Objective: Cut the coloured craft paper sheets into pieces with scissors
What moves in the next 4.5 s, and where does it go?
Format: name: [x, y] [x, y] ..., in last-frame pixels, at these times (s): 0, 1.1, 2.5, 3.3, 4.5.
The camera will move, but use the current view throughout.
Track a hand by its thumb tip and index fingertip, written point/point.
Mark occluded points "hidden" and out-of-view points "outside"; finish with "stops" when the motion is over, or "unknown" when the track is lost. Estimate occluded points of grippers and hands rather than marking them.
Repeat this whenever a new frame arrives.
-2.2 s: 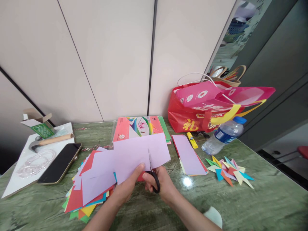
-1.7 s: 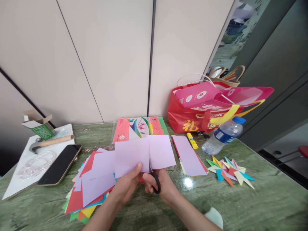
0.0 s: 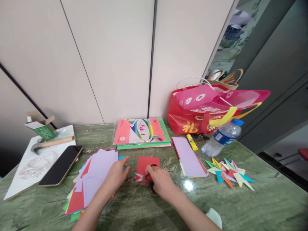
black-handled scissors: [147, 178] [167, 160] [156, 170] [171, 158] [144, 181]
red paper sheet: [147, 167] [145, 157] [147, 173] [139, 152] [122, 148]
left hand: [129, 165]/[130, 157] [135, 160]/[130, 158] [143, 169]/[144, 173] [117, 148]/[116, 147] [124, 149]/[127, 143]
right hand: [156, 181]/[148, 175] [157, 158]/[163, 154] [154, 177]/[144, 158] [161, 154]/[165, 152] [134, 198]/[137, 182]

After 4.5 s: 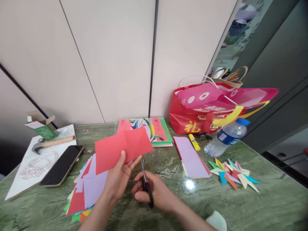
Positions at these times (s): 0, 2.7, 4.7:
red paper sheet: [123, 149] [131, 156] [133, 158]
left hand: [125, 150]/[128, 143] [136, 159]/[137, 161] [136, 161]/[134, 157]

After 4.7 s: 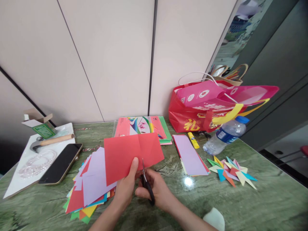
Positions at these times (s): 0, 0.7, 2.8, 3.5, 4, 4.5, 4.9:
black-handled scissors: [146, 182] [146, 181] [148, 178] [148, 177] stops
right hand: [135, 196]/[137, 180] [137, 193]/[137, 181] [138, 186]/[139, 179] [138, 185]/[140, 180] stops

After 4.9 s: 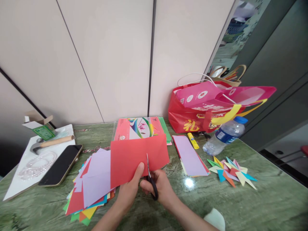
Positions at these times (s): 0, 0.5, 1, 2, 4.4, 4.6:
black-handled scissors: [150, 177] [151, 176] [154, 175] [164, 166] [147, 180] [147, 181]
red paper sheet: [138, 158] [138, 158] [115, 145] [140, 162] hidden [125, 155]
left hand: [139, 165]/[138, 161] [140, 166]/[141, 163] [126, 151]/[124, 149] unknown
right hand: [138, 184]/[141, 183] [139, 184]/[141, 183] [142, 177]/[145, 173] [156, 160]/[157, 158] [139, 199]/[137, 179] [138, 197]/[136, 178]

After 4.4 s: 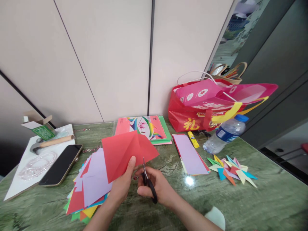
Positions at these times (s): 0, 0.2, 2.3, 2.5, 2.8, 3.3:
right hand: [139, 198]/[136, 178] [138, 196]/[136, 178] [137, 190]/[139, 181] [138, 187]/[139, 182] [138, 186]/[139, 182] [140, 188]/[140, 176]

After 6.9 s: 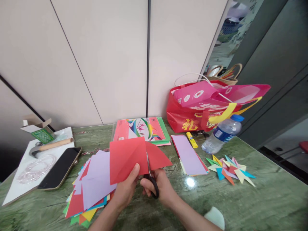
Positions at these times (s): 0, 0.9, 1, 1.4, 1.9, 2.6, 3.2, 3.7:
black-handled scissors: [151, 176] [150, 181] [154, 182] [160, 190] stops
lilac paper sheet: [99, 166] [99, 166] [99, 166] [97, 162] [98, 168] [112, 168] [116, 170] [122, 169]
red paper sheet: [128, 159] [124, 166] [123, 167] [119, 168] [117, 169] [130, 172] [133, 179] [136, 177]
red paper cut-off square: [158, 157] [167, 155] [167, 155] [166, 155] [158, 156] [148, 160] [136, 175] [137, 173]
pile of multicoloured paper squares: [90, 188] [90, 188] [90, 188] [92, 196] [95, 191] [109, 192] [116, 192] [126, 187]
left hand: [140, 165]/[147, 163] [120, 174]/[121, 160] [117, 176]/[119, 163] [108, 173]/[107, 161] [98, 171]/[87, 163] [114, 177]/[104, 163] [112, 173]/[107, 167] [117, 168]/[109, 158]
right hand: [139, 181]/[141, 177] [158, 181]/[153, 180] [160, 179]/[157, 181] [166, 165]/[163, 155] [159, 166]/[157, 159] [149, 166]/[149, 160] [144, 172]/[145, 161] [150, 166]/[153, 157]

